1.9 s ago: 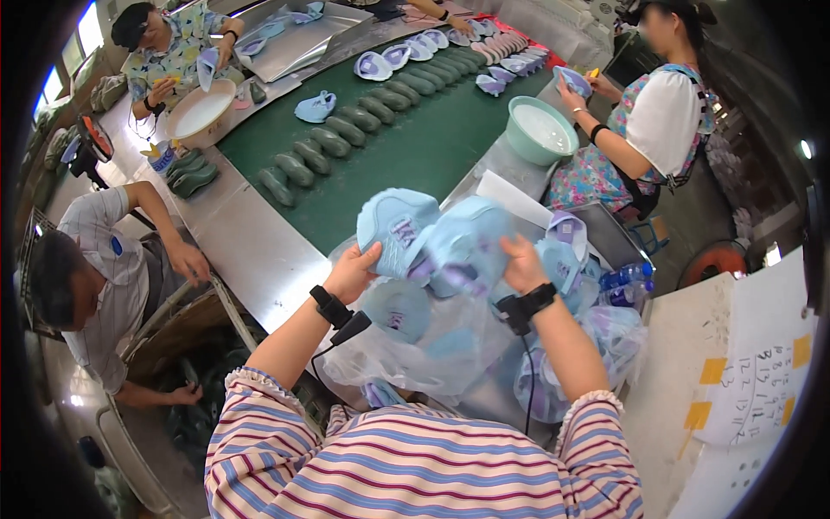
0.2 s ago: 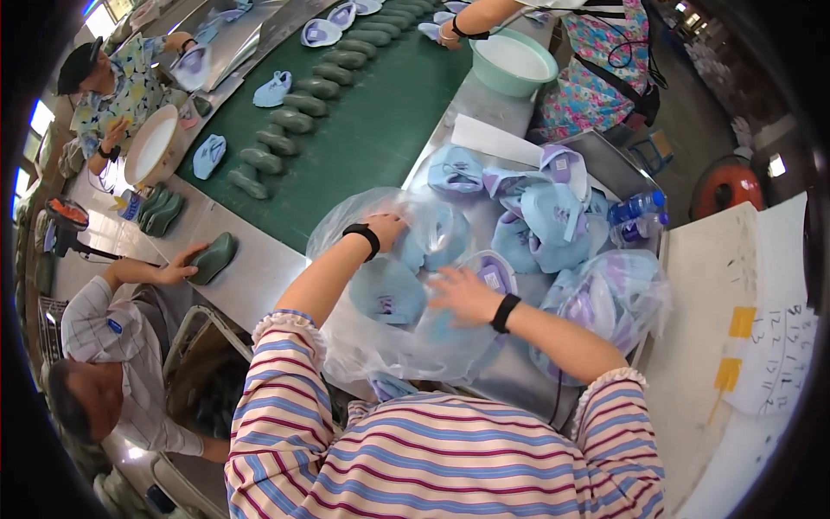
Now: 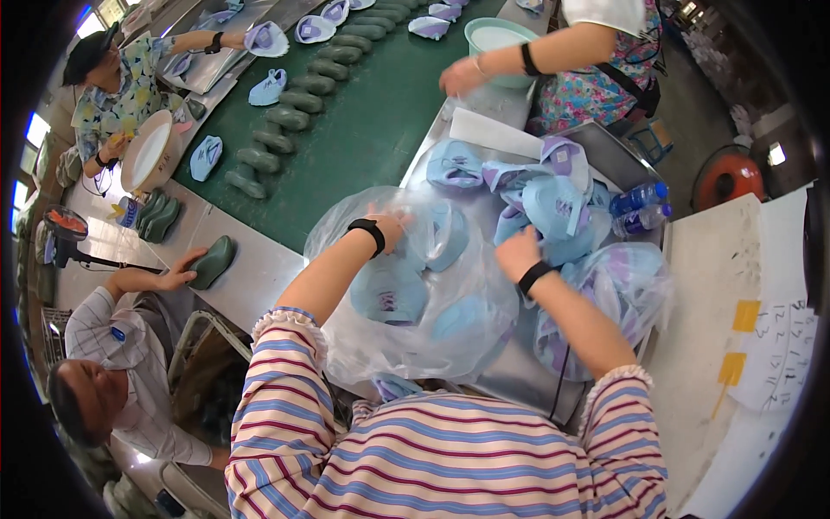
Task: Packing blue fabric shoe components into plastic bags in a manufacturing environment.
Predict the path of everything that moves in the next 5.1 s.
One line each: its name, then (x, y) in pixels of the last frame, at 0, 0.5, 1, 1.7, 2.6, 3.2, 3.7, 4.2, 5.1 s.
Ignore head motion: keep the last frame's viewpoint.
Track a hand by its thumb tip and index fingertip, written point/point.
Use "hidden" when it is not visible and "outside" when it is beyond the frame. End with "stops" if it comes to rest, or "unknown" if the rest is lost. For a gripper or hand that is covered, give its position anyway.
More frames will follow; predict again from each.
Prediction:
clear plastic bag: (409, 292) (409, 292) (409, 292) (409, 292) (409, 292) (409, 292) (419, 300) (422, 291) (395, 306)
blue shoe upper: (434, 234) (399, 280) (351, 254) (435, 251) (502, 130) stops
blue shoe upper: hidden (443, 290) (443, 293) (477, 273) hidden hidden hidden hidden hidden
blue shoe upper: (389, 292) (389, 292) (389, 292) (389, 292) (389, 292) (374, 279) (440, 294) (457, 135) (457, 135)
blue shoe upper: (464, 320) (464, 320) (464, 320) (464, 320) (464, 320) (464, 320) (464, 320) (464, 320) (486, 284)
left hand: (384, 248)/(411, 217) (376, 286)/(385, 264) (327, 263)/(325, 243) (399, 244)/(401, 219) (427, 280)/(429, 259) (367, 299)/(348, 271) (419, 288)/(439, 275) (472, 332)/(479, 310) (373, 357)/(382, 344)
right hand: (503, 257)/(505, 258) (453, 304)/(445, 270) (479, 307)/(454, 289) (504, 276)/(481, 261) (525, 284)/(521, 263) (473, 281)/(471, 274) (489, 359)/(483, 344) (495, 360)/(490, 351) (497, 290)/(495, 274)

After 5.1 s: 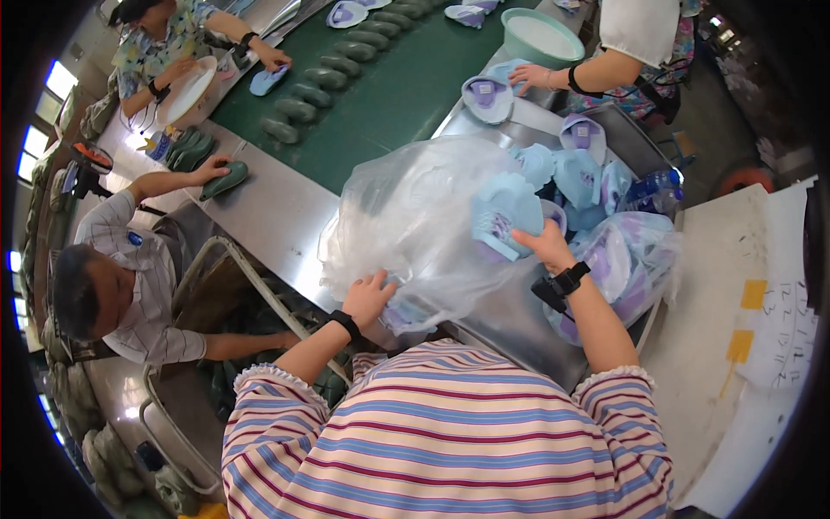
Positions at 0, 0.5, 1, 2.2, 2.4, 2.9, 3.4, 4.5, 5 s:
clear plastic bag: (415, 234) (407, 244) (402, 229) (356, 222) (356, 222) (368, 190) (474, 198) hidden outside
blue shoe upper: (506, 214) (512, 212) (508, 224) (451, 244) (390, 177) (256, 74) (237, 34) hidden hidden
left hand: (382, 297)/(394, 284) (385, 341)/(392, 333) (414, 276)/(422, 259) (436, 196)/(443, 183) (394, 182)/(387, 153) (258, 93)/(249, 103) (425, 257)/(440, 219) (559, 470)/(595, 463) outside
right hand: (514, 235)/(513, 223) (534, 216)/(529, 205) (527, 226)/(519, 215) (481, 220)/(475, 201) (468, 192)/(457, 179) (474, 276)/(470, 269) (520, 274)/(511, 246) outside outside

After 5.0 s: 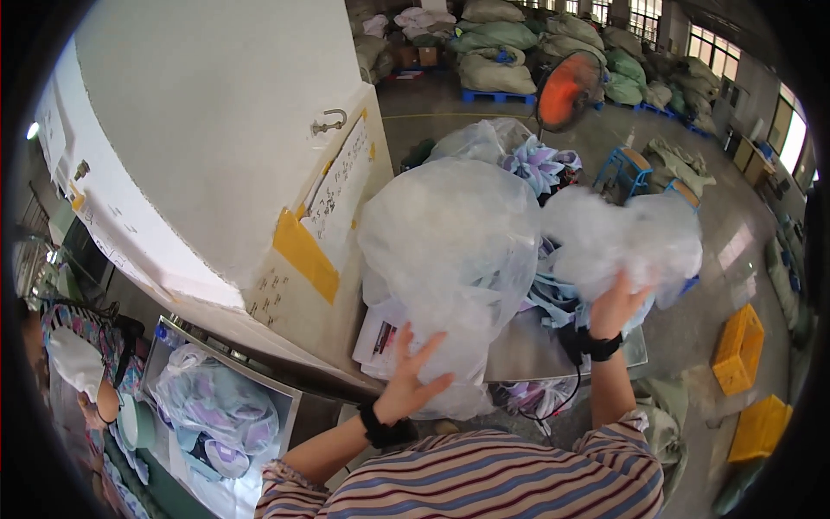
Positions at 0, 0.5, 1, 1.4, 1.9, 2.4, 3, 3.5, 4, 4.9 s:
clear plastic bag: (620, 244) (409, 266) hidden hidden hidden hidden hidden hidden hidden hidden
clear bag of shoe uppers: (220, 402) (220, 402) (220, 402) (220, 402) (227, 407) (225, 399) outside outside outside outside
left hand: (450, 378)/(443, 339) (405, 323)/(376, 298) (414, 343)/(400, 303) (473, 349)/(463, 302) (176, 383)/(160, 368) (171, 366)/(176, 366) outside/(211, 517) outside outside outside
right hand: (614, 269)/(641, 255) (427, 286)/(419, 274) (427, 231)/(414, 192) (421, 266)/(406, 241) (506, 227)/(501, 219) (300, 388)/(305, 385) (194, 502)/(193, 498) outside outside (169, 463)/(168, 462)

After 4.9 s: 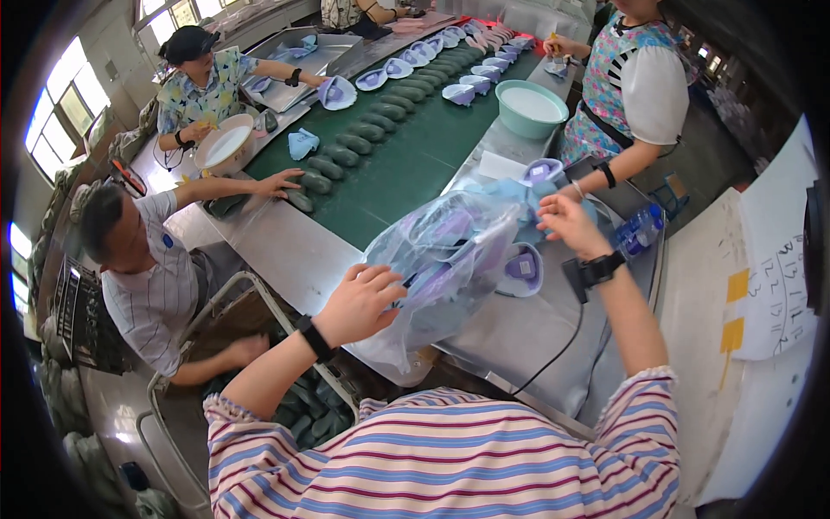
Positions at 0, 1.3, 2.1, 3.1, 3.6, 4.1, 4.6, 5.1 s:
clear bag of shoe uppers: (434, 279) (435, 274) (425, 278) (422, 291) (420, 300) stops
stack of blue shoe uppers: hidden (451, 243) (451, 243) (451, 243) (446, 234) (507, 211) (446, 225) (411, 202)
left hand: (394, 313)/(403, 291) (392, 218)/(393, 224) (388, 311)/(391, 303) (367, 354)/(374, 344) (383, 296)/(389, 287) (424, 270)/(418, 220) (422, 229)/(415, 203) (369, 211)/(376, 193)
right hand: (545, 214)/(540, 207) (485, 225)/(483, 206) (489, 295)/(484, 282) (479, 342)/(465, 336) (468, 279)/(438, 240) (537, 216)/(526, 167) (472, 257)/(493, 198) (495, 289)/(504, 290)

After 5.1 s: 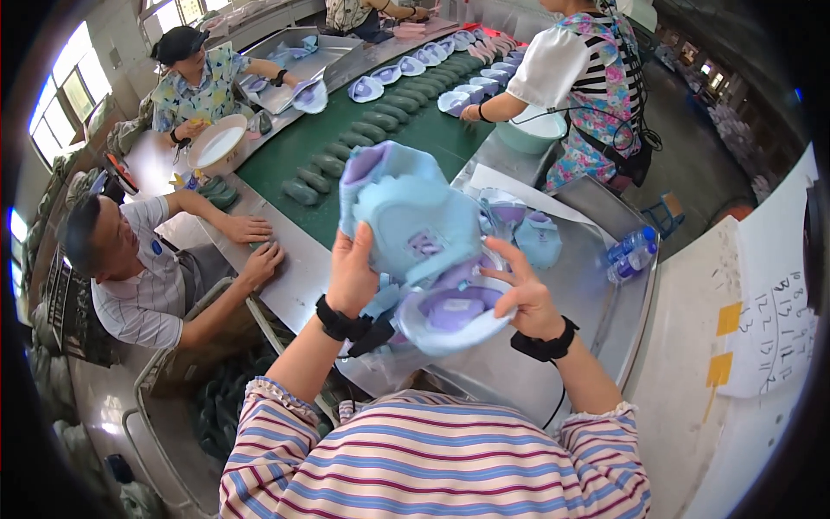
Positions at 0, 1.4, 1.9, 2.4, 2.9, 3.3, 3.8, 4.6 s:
stack of blue shoe uppers: (409, 218) (414, 228) (396, 210) (442, 209) (515, 226) hidden hidden hidden
blue shoe upper: (454, 311) (515, 236) (496, 220) (538, 235) (592, 215) hidden hidden hidden
blue shoe upper: hidden hidden hidden hidden hidden (381, 178) (277, 148) (277, 148)
nested blue shoe uppers: hidden hidden hidden hidden hidden hidden (380, 308) (336, 260)
left hand: (365, 228)/(373, 208) (385, 255)/(377, 243) (366, 233)/(372, 226) (408, 217)/(405, 207) (499, 245)/(492, 198) (374, 185)/(369, 174) (345, 180)/(349, 170) (310, 287)/(312, 265)
right hand: (488, 313)/(497, 316) (529, 235)/(509, 236) (521, 232)/(525, 226) (558, 254)/(565, 249) (606, 249)/(613, 244) (503, 320)/(500, 303) (495, 307)/(488, 295) (470, 318)/(464, 278)

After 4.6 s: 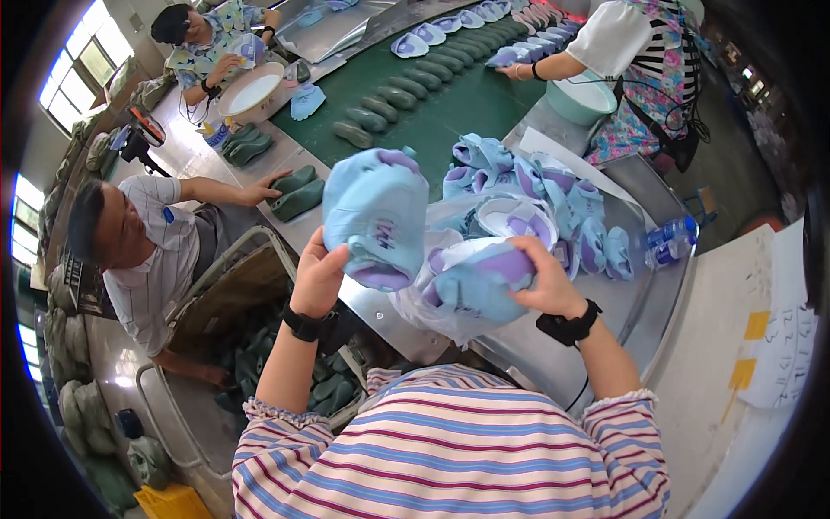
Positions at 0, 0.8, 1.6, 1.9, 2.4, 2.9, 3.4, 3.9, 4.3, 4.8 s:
clear bag of shoe uppers: (447, 298) (447, 298) (447, 298) (447, 298) (447, 298) (447, 298) (447, 298) (447, 298) (447, 298) (459, 271)
nested blue shoe uppers: (376, 218) (257, 185) (491, 201) (539, 184) (548, 273) (412, 204) (348, 170) (285, 78) (345, 32) (345, 32)
blue shoe upper: (482, 276) (523, 220) (634, 270) (634, 270) (634, 270) hidden hidden hidden hidden hidden
blue shoe upper: hidden hidden hidden (533, 283) (574, 311) (598, 253) hidden hidden hidden hidden
blue shoe upper: hidden hidden hidden hidden hidden (442, 281) (493, 237) (590, 240) (590, 240) hidden
blue shoe upper: hidden hidden hidden hidden hidden (511, 232) (511, 232) (511, 232) (516, 226) (550, 215)
left hand: (345, 246)/(348, 222) (275, 217)/(261, 211) (450, 245)/(455, 200) (475, 243)/(479, 192) (478, 224)/(514, 218) (395, 185)/(415, 177) (341, 169)/(351, 162) (262, 96)/(248, 86) (456, 269)/(480, 243) (469, 238)/(474, 208)
right hand: (513, 290)/(512, 247) (556, 239)/(537, 223) (598, 275)/(574, 255) (537, 296)/(566, 269) (583, 322)/(584, 276) (531, 293)/(528, 269) (560, 257)/(571, 235) (624, 293)/(628, 283) (548, 262)/(553, 233) (563, 221)/(558, 210)

